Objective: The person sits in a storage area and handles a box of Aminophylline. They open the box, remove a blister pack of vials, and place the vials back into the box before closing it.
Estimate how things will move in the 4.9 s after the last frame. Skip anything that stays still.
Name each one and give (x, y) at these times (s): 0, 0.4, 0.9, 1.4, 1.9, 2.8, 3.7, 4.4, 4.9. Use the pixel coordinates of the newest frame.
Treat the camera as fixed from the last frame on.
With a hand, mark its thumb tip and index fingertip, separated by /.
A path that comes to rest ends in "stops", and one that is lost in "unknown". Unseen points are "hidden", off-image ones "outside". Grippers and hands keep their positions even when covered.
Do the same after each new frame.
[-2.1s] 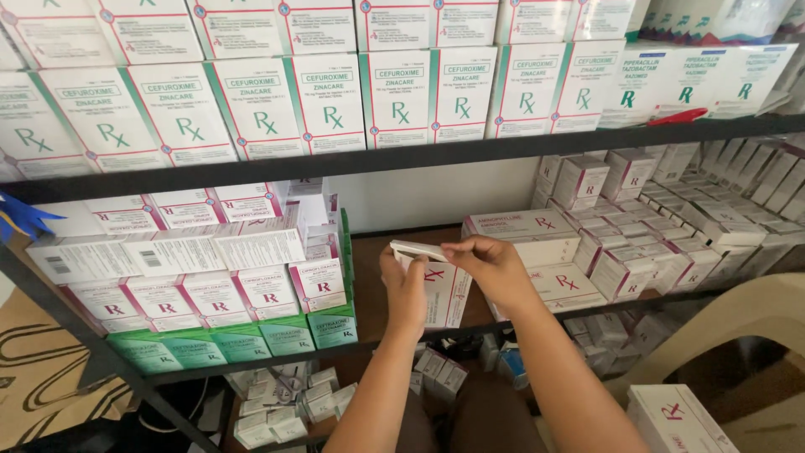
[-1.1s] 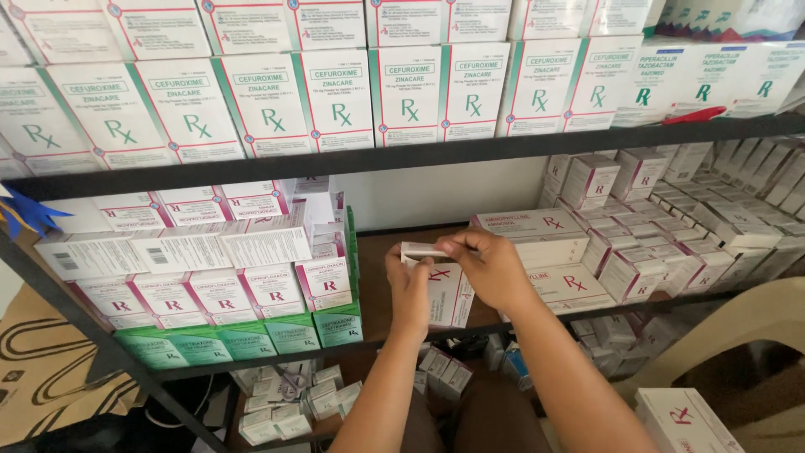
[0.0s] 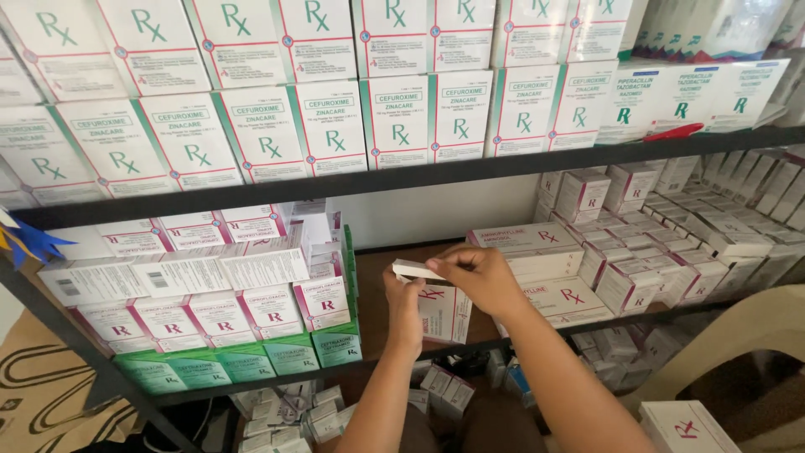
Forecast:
white and pink Aminophylline box: (440, 306) (443, 306) (440, 308) (441, 309) (440, 309) (438, 303) (453, 319) (454, 321) (456, 312)
left hand: (417, 280)/(406, 264) (421, 281)/(410, 261) (422, 282)/(412, 265) (420, 281)/(415, 265) (419, 279)/(416, 269) (434, 333)/(424, 317) (414, 320)/(391, 294) (433, 346)/(390, 299) (429, 333)/(394, 293)
right hand: (435, 265)/(435, 270) (440, 267)/(439, 262) (442, 277)/(419, 267) (451, 277)/(423, 273) (440, 273)/(422, 263) (441, 281)/(434, 267) (505, 322)/(509, 298) (489, 338)/(525, 299) (489, 336)/(517, 286)

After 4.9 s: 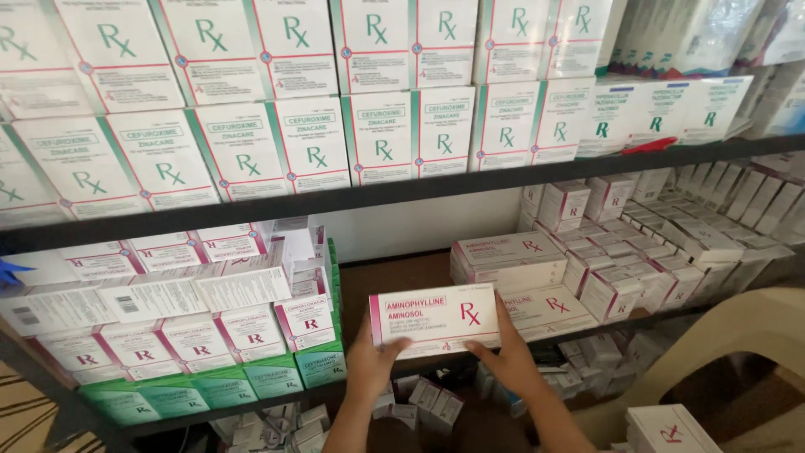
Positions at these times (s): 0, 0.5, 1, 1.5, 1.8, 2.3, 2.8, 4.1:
left hand: (408, 343)/(372, 304) (417, 356)/(380, 306) (408, 348)/(373, 305) (397, 338)/(370, 301) (403, 346)/(375, 302) (391, 338)/(375, 306) (389, 334)/(370, 301) (405, 341)/(369, 304)
right hand: (468, 344)/(494, 292) (480, 337)/(489, 298) (478, 341)/(495, 291) (486, 327)/(486, 302) (493, 320)/(495, 294) (489, 323)/(490, 296) (491, 320)/(486, 318) (493, 319)/(490, 319)

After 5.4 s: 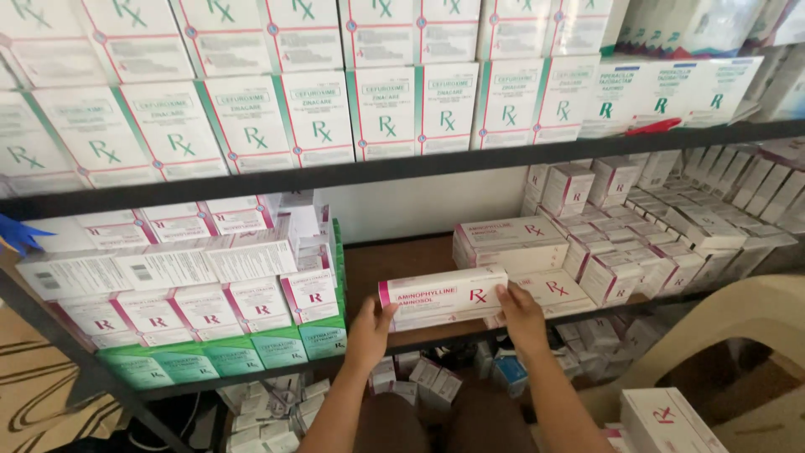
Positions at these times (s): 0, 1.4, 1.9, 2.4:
white and pink Aminophylline box: (444, 297) (493, 293) (522, 285) (532, 285)
left hand: (393, 303)/(382, 297) (475, 316)/(435, 277) (499, 317)/(471, 287) (504, 317)/(474, 283)
right hand: (499, 290)/(496, 284) (489, 325)/(507, 292) (534, 306)/(536, 286) (542, 306)/(545, 286)

